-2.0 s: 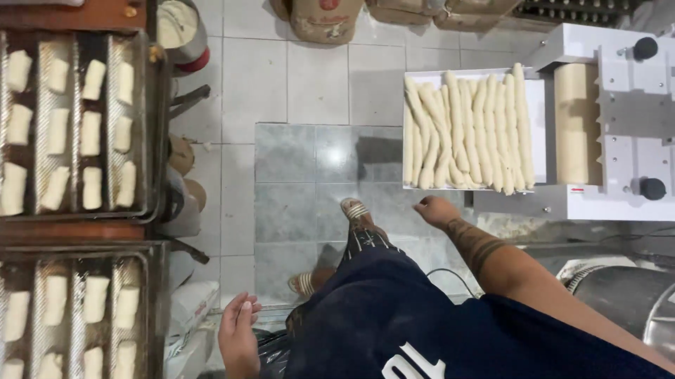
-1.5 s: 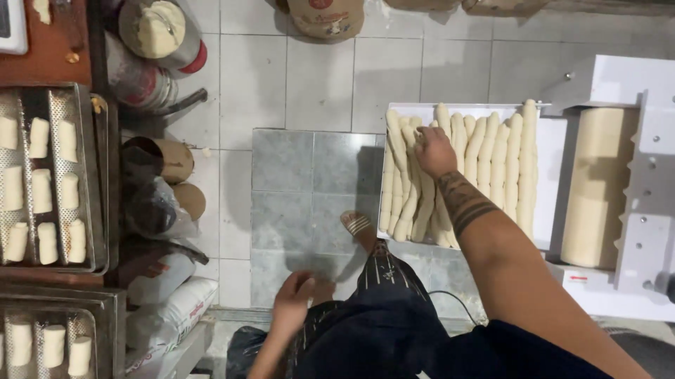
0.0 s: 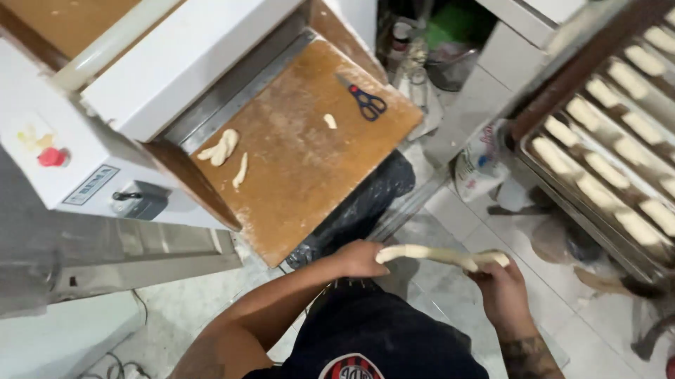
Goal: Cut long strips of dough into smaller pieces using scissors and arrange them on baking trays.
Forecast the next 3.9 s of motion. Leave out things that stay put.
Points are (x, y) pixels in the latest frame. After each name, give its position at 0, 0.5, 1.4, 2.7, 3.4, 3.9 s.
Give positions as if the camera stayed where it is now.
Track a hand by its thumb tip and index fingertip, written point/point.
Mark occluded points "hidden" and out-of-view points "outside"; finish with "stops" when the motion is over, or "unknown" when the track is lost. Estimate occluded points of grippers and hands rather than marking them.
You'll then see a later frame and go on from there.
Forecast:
blue-handled scissors: (363, 99) (363, 99) (362, 169) (358, 187) (365, 173) (377, 155)
long dough strip: (443, 255) (332, 148) (338, 147) (327, 153) (333, 144) (348, 144)
left hand: (390, 274)/(383, 261) (294, 203)/(284, 186) (305, 191)/(296, 181) (324, 173)/(317, 157) (314, 172)/(307, 157) (355, 157)/(351, 143)
right hand: (476, 268)/(480, 261) (380, 108)/(390, 97) (377, 160)/(370, 176) (360, 192)/(356, 196) (367, 185)/(364, 184) (375, 159)/(370, 167)

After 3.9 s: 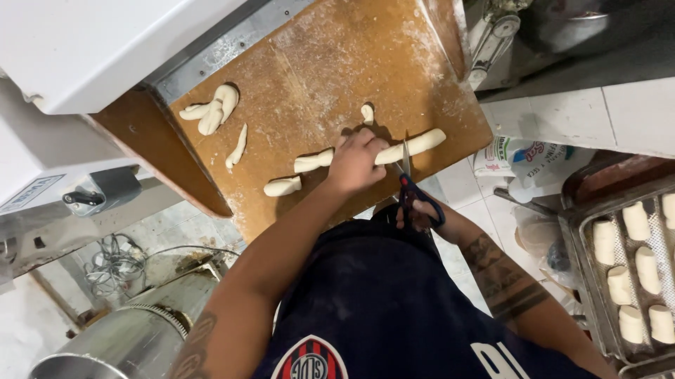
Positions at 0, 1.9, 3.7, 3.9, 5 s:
blue-handled scissors: (411, 189) (404, 56) stops
small dough scrap: (367, 113) (367, 113) (367, 113) (367, 113) (311, 110)
short cut dough piece: hidden (345, 191) (457, 205) (338, 155) (339, 171)
left hand: (383, 169)/(384, 147) (358, 202)/(353, 192) (463, 215)/(450, 199) (336, 168)/(333, 146) (312, 117)/(306, 99)
right hand: (407, 202)/(397, 192) outside outside (659, 292)/(656, 284) (519, 313)/(516, 309)

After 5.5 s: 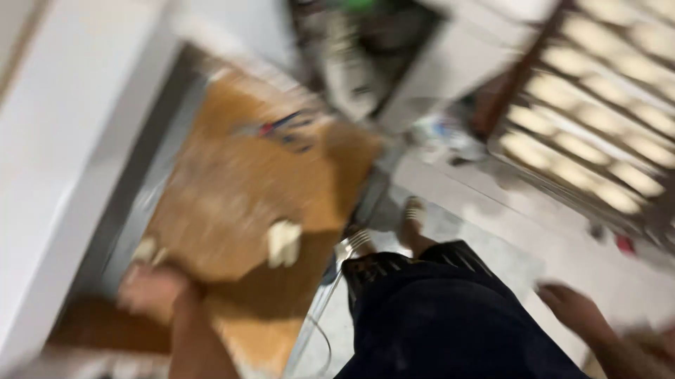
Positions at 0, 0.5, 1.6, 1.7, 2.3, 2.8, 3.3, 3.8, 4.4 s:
perforated baking tray of dough pieces: (601, 105) (601, 105) (649, 80) (665, 77) outside outside outside outside outside
left hand: (150, 270)/(144, 274) (315, 196)/(314, 188) (553, 88)/(520, 114) (566, 90)/(536, 113) (648, 179)/(632, 182) outside outside outside/(674, 225) outside
right hand: (536, 285)/(539, 283) (569, 273)/(571, 266) outside outside outside outside outside outside/(665, 354) outside

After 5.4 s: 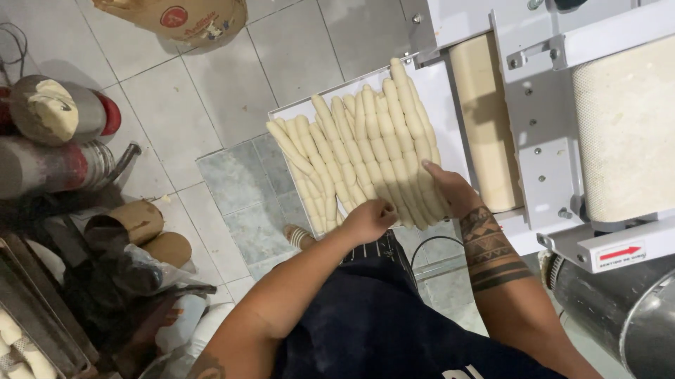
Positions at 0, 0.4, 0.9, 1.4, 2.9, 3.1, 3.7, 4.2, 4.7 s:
bundle of dough strips: (418, 142) (418, 139) (400, 153) (199, 308) outside outside outside stops
left hand: (397, 216)/(394, 211) (430, 209)/(418, 180) (325, 118)/(372, 107) (145, 334)/(140, 314) outside outside outside outside outside
right hand: (423, 175)/(431, 161) (424, 169)/(426, 166) (409, 197)/(343, 95) (186, 328)/(202, 325) outside outside outside outside outside

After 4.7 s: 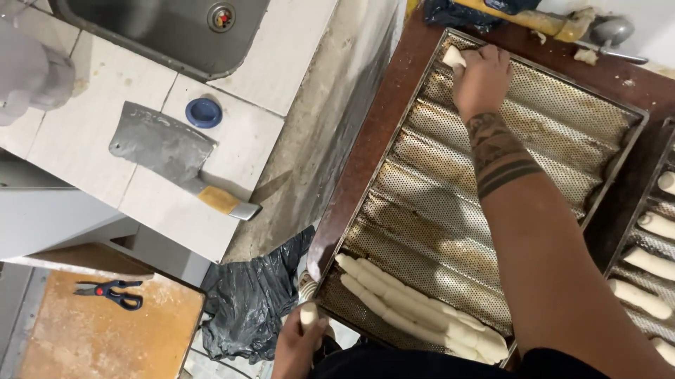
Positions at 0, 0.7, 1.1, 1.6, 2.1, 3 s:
bundle of dough strips: (422, 311) (422, 311) (422, 311) (422, 311) (388, 301) hidden
short cut dough piece: (455, 58) (469, 65) (469, 65) (469, 65) (469, 65) hidden
short cut dough piece: (309, 315) (462, 163) (517, 80) (519, 88) (519, 88) hidden
left hand: (322, 322)/(317, 303) (375, 255)/(371, 231) (338, 289)/(337, 273) (342, 287)/(340, 269) (345, 283)/(350, 269) (232, 298)/(225, 284)
right hand: (459, 66)/(466, 55) (475, 166)/(463, 172) (522, 86)/(534, 85) (444, 191)/(445, 188) (195, 220)/(198, 194) (123, 317)/(94, 291)

